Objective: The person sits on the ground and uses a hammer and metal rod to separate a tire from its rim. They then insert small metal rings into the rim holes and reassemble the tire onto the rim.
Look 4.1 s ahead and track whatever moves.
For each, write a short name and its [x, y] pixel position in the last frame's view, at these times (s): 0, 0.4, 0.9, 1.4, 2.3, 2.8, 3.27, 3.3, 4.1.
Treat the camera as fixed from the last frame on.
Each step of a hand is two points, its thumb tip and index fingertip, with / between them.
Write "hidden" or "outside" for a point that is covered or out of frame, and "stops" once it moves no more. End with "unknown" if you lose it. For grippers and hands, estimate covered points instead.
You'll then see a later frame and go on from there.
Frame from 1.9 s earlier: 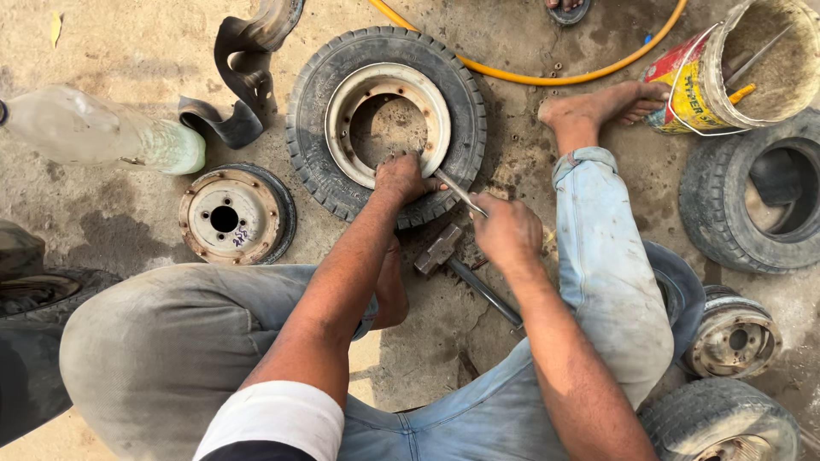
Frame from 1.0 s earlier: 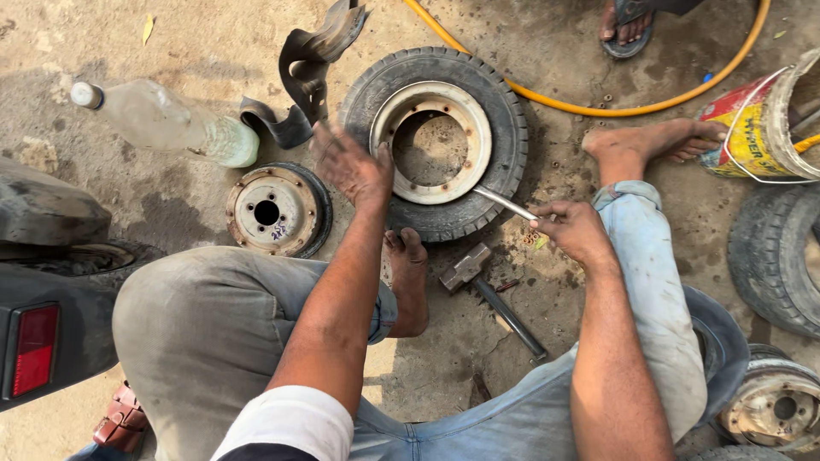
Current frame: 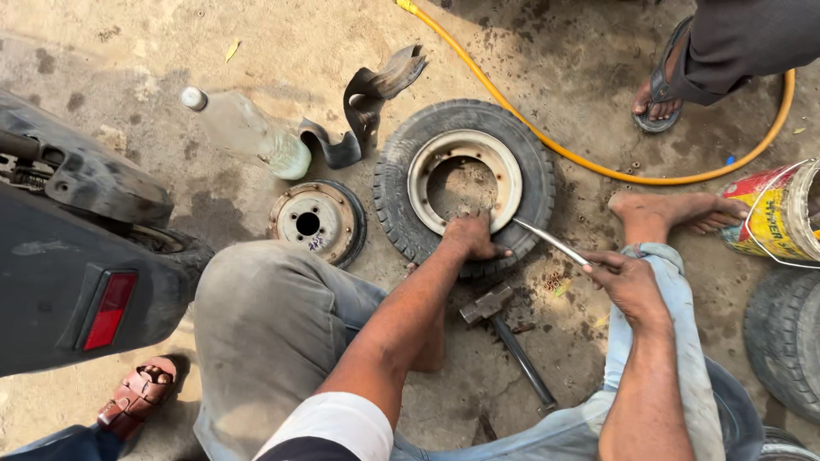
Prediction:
small black tire: [464, 188] [476, 186] [469, 185] [466, 189] [452, 166] stops
white metal rim ring: [464, 183] [478, 184] [470, 186] [470, 190] [499, 321] [532, 354] outside outside outside
rust-stained white rim ring: [784, 447] [784, 447] [784, 447] [784, 447] [784, 447] [784, 447] [784, 447] [784, 447] outside
metal tire lever rod: [553, 243] [532, 240] [548, 228] [546, 229] hidden hidden hidden hidden [487, 385]
left hand: [510, 251]/[481, 208] [522, 256]/[488, 220] [518, 259]/[484, 224] [515, 260]/[481, 226] [462, 321]/[457, 296] [492, 344]/[504, 308] [322, 197]/[326, 159] [316, 187]/[314, 153] [362, 272]/[369, 237]
right hand: [575, 268]/[573, 252] [544, 262]/[547, 262] [553, 252]/[559, 248] [548, 266]/[542, 254] [469, 329]/[513, 279] [479, 314]/[525, 316] [755, 415]/[796, 450] [755, 415]/[796, 450] [730, 416]/[744, 426]

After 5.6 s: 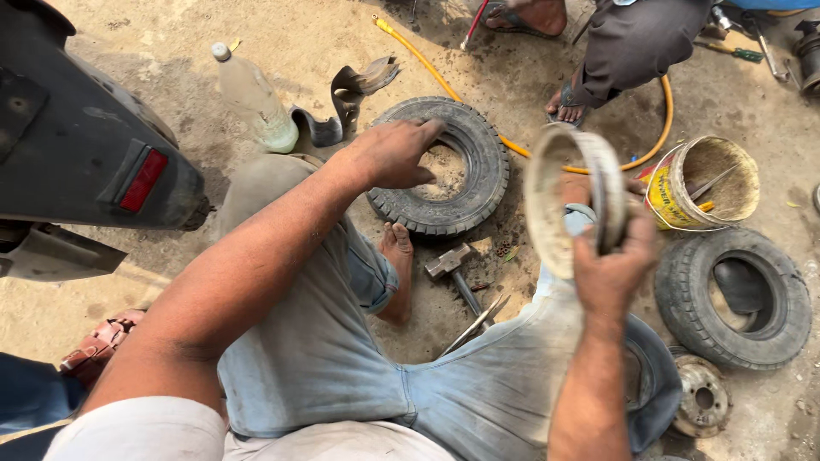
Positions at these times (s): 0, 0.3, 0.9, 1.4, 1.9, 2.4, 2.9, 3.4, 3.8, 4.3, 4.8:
rust-stained white rim ring: [574, 202] [473, 212] [504, 210] [548, 181] [503, 161] [430, 199] [432, 190] [420, 187] [432, 206] [442, 207] [454, 217]
left hand: [430, 181]/[437, 129] [431, 211]/[482, 153] [400, 228]/[428, 195] [456, 251]/[435, 211] [446, 155]/[447, 144] [397, 178]/[407, 168] [390, 172]/[392, 168] [406, 183]/[408, 174] [402, 195]/[411, 182] [413, 182]/[424, 185] [418, 197]/[418, 193]
right hand: [587, 226]/[618, 200] [481, 217]/[490, 192] [534, 210]/[539, 204] [584, 197]/[583, 196] [520, 208]/[525, 191] [467, 226]/[481, 210] [456, 237]/[465, 229] [423, 226]/[458, 205] [440, 240]/[466, 217] [453, 244]/[477, 201] [483, 248]/[498, 242]

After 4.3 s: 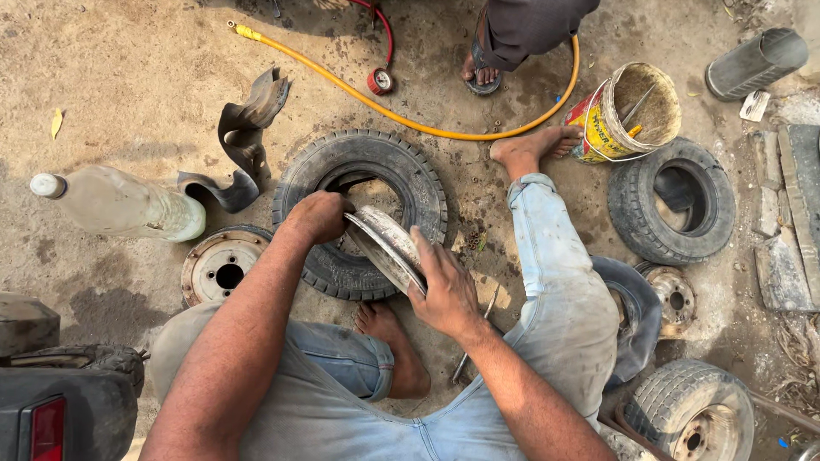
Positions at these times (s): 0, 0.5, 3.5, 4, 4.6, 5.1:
rust-stained white rim ring: [388, 251] [402, 250] [382, 217] [373, 210] [377, 213] [375, 220]
metal-handled sledgehammer: hidden hidden hidden hidden [468, 298] [447, 304]
left hand: [342, 222]/[354, 218] [355, 237]/[352, 230] [337, 206]/[339, 200] [359, 243]/[367, 222] [360, 263]/[373, 252] [358, 228]/[360, 220]
right hand: [415, 281]/[421, 230] [443, 263]/[454, 249] [418, 258]/[425, 257] [443, 257]/[452, 262] [463, 310]/[469, 303] [437, 326]/[440, 306]

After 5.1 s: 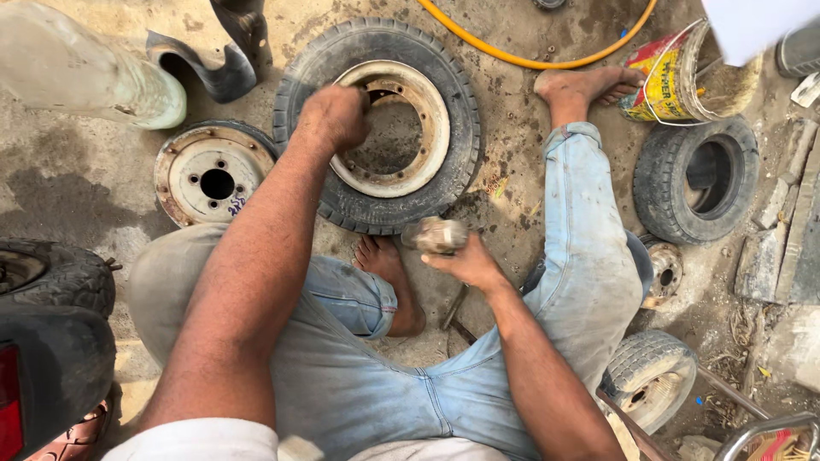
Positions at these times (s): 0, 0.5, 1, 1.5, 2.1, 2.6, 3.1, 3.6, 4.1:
metal-handled sledgehammer: [442, 241] [503, 133] [518, 102] [481, 38] [466, 125] [497, 159] [454, 193] [473, 198] [446, 211]
left hand: [358, 130]/[360, 119] [335, 122]/[272, 63] [337, 125]/[268, 64] [335, 126]/[272, 70] [300, 50]/[286, 72] [315, 66]/[293, 76] [322, 70]/[293, 70] [323, 88]/[287, 70] [312, 85]/[273, 44]
right hand: [426, 261]/[432, 238] [474, 137]/[469, 145] [491, 138]/[470, 152] [454, 85]/[436, 108] [431, 175]/[420, 193] [452, 204]/[446, 214] [437, 227]/[441, 207] [460, 225]/[471, 224] [454, 238]/[462, 228]

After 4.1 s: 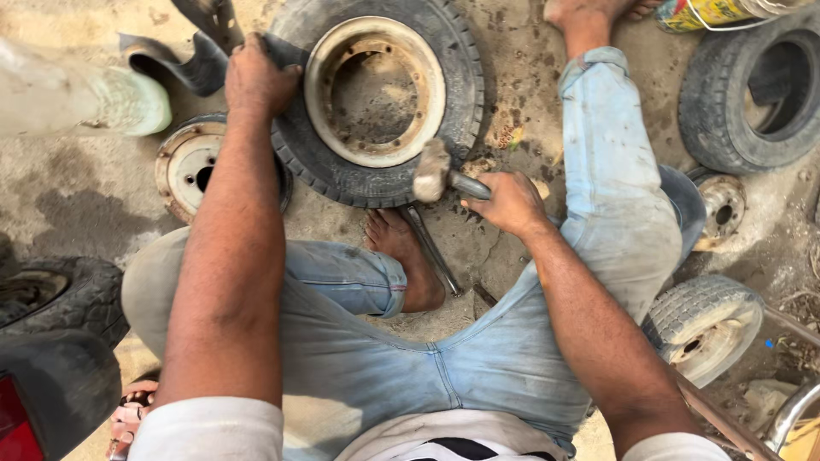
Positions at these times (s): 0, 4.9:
small black tire: [374, 95] outside
metal-handled sledgehammer: [455, 179] [456, 212]
left hand: [297, 69]/[251, 33] outside
right hand: [466, 208]/[475, 195] [332, 108]/[337, 87]

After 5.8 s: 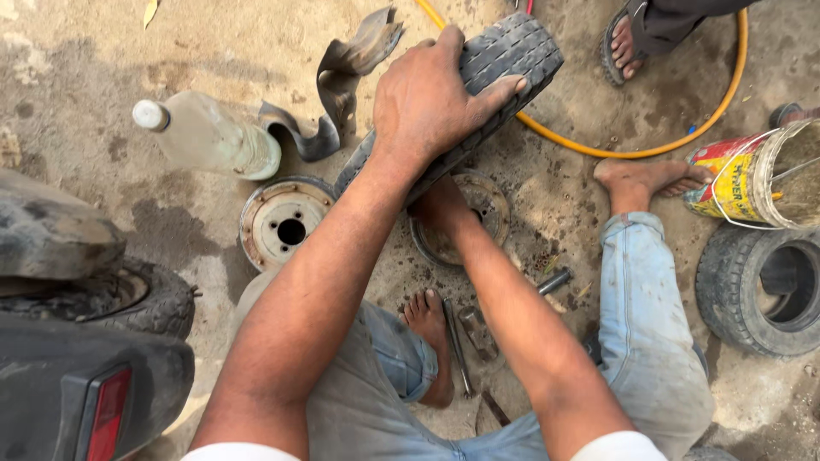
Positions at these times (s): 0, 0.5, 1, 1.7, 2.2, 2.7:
small black tire: [451, 113] [447, 122] [451, 108] [446, 118] [469, 119] [458, 141]
left hand: [514, 89]/[453, 59] [519, 95]/[454, 59] [520, 60]/[439, 5] [512, 72]/[446, 63] [499, 101]/[457, 50] [474, 99]/[466, 59]
right hand: [409, 193]/[404, 182] [416, 219]/[410, 204] [429, 194]/[428, 188] [439, 179]/[450, 139] [439, 199]/[462, 159] [445, 179]/[460, 143]

